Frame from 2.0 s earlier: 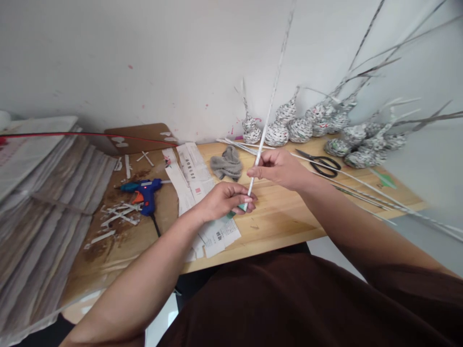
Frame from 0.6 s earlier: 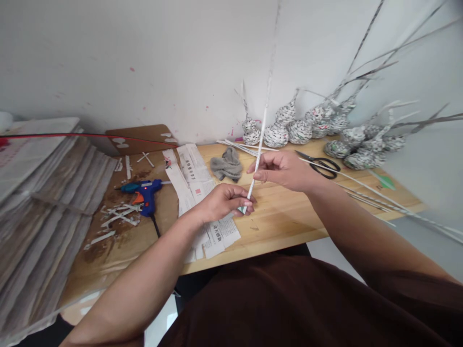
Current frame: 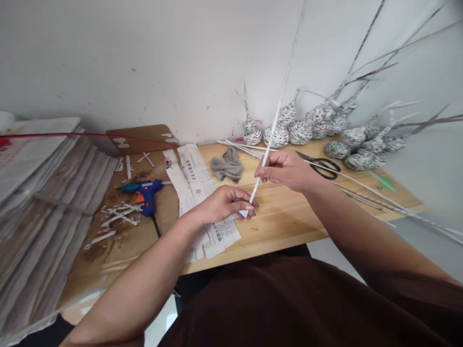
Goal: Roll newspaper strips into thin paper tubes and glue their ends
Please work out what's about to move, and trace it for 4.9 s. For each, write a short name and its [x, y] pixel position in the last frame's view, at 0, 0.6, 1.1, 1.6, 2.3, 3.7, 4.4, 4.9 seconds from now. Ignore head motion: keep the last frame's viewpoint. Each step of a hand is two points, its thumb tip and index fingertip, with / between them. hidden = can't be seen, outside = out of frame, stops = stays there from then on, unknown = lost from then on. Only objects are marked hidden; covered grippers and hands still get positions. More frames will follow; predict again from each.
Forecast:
long thin rolled newspaper tube: [279, 108] [292, 111] [296, 109] [304, 109] [307, 105] [284, 190] [267, 211] [262, 214]
left hand: [256, 206]/[258, 209] [254, 207]/[256, 206] [254, 207]/[255, 205] [253, 206]/[253, 203] [251, 209]/[250, 205] [206, 154]/[208, 159] [197, 152]/[200, 154] [196, 151]/[200, 154]
right hand: [257, 171]/[258, 175] [259, 182]/[256, 179] [256, 177]/[259, 175] [257, 182]/[254, 180] [259, 179]/[261, 179] [245, 174]/[234, 182] [236, 182]/[234, 195] [234, 185]/[230, 198]

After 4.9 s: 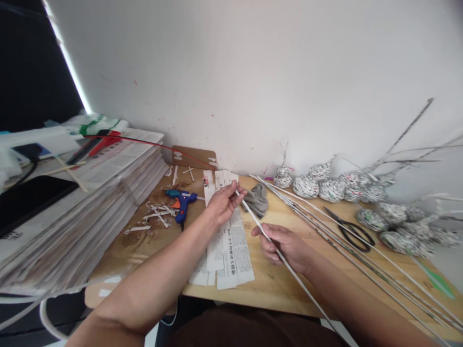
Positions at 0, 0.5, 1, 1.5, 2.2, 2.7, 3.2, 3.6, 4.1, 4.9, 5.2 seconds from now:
long thin rolled newspaper tube: [285, 261] [284, 261] [285, 256] [277, 261] [284, 251] [284, 256] [288, 257] [290, 261] [292, 265] [284, 247] [282, 245]
left hand: [237, 182]/[239, 185] [238, 184]/[241, 186] [237, 183]/[240, 186] [237, 184]/[240, 187] [226, 177]/[229, 181] [225, 176]/[229, 180] [221, 174]/[225, 177] stops
right hand: [263, 223]/[255, 233] [256, 224]/[257, 230] [254, 220]/[252, 224] [255, 218]/[248, 231] [272, 247]/[273, 253] [284, 258]/[285, 274] [288, 266]/[290, 276] [297, 261]/[285, 277] [304, 267]/[301, 295] [282, 248]/[286, 260] [277, 243]/[278, 253]

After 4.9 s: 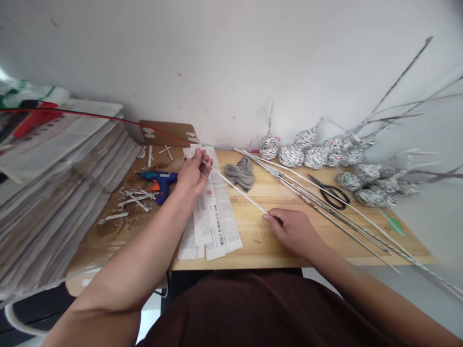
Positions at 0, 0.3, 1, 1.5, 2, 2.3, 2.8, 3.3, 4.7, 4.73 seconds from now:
long thin rolled newspaper tube: [269, 215] [267, 214] [261, 220] [256, 221] [257, 219] [256, 216] [257, 213] [258, 218] stops
left hand: [200, 149]/[204, 153] [200, 150]/[204, 153] [202, 151]/[207, 154] [207, 153]/[211, 156] [209, 153]/[213, 156] [205, 152]/[209, 155] [202, 149]/[206, 152] [202, 151]/[206, 154] [209, 152]/[211, 156] [209, 152]/[212, 156]
right hand: [268, 216]/[271, 226] [262, 213]/[264, 221] [259, 213]/[256, 230] [233, 195]/[232, 205] [233, 193]/[232, 205] [241, 205]/[245, 214] [250, 212]/[253, 219] [255, 210]/[252, 229] [233, 188]/[231, 201] [233, 188]/[232, 201]

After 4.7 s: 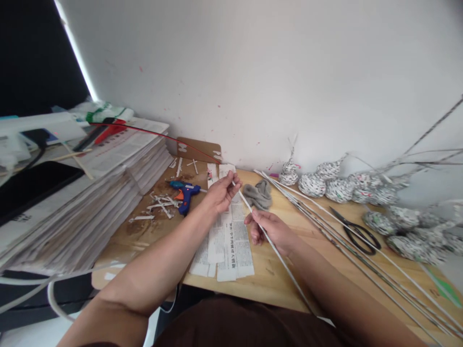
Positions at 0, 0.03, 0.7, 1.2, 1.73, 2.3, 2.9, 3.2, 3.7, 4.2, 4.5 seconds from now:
left hand: [233, 172]/[235, 175] [233, 172]/[235, 175] [233, 173]/[237, 177] [235, 174]/[238, 177] [234, 173]/[237, 178] [237, 176]/[238, 178] [237, 177]/[241, 177] [239, 178]/[241, 179] stops
right hand: [252, 210]/[248, 222] [252, 210]/[248, 222] [253, 203]/[254, 219] [248, 200]/[246, 213] [246, 195]/[245, 208] [244, 198]/[245, 211] [248, 195]/[247, 207] [247, 196]/[247, 211] stops

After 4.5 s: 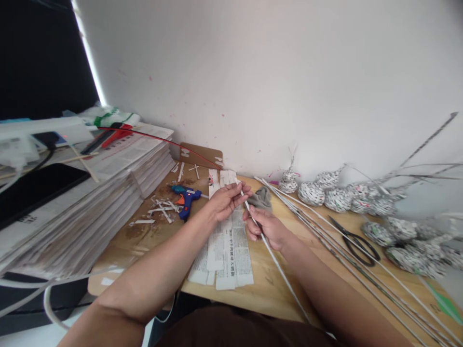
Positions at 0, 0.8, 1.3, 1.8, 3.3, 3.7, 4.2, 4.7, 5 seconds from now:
left hand: [242, 186]/[244, 185] [238, 183]/[242, 184] [236, 179]/[238, 183] [237, 179]/[240, 183] [233, 179]/[237, 181] stops
right hand: [250, 205]/[246, 218] [250, 204]/[246, 217] [250, 205]/[246, 220] [251, 212]/[248, 222] [245, 200]/[247, 212] [243, 212]/[244, 222] [244, 211]/[244, 219] [246, 212]/[244, 224] [250, 213]/[241, 227]

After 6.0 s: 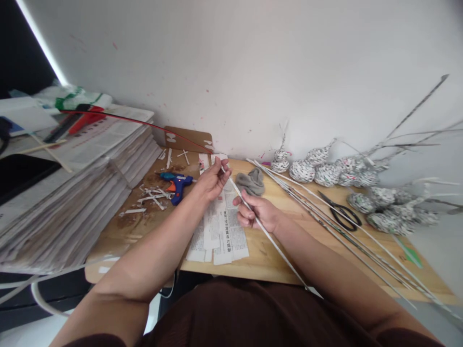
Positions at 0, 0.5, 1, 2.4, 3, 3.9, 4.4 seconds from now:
long thin rolled newspaper tube: [265, 230] [267, 227] [267, 227] [276, 233] [271, 219] [269, 218] [266, 220]
left hand: [219, 157]/[225, 161] [217, 156]/[224, 161] [218, 158]/[225, 162] [210, 154]/[217, 159] [204, 155]/[212, 158] [205, 151]/[213, 154] [205, 145]/[213, 150]
right hand: [242, 190]/[237, 206] [249, 198]/[244, 214] [241, 195]/[243, 198] [282, 229]/[280, 251] [299, 234]/[286, 245] [287, 234]/[280, 243] [279, 231]/[274, 241]

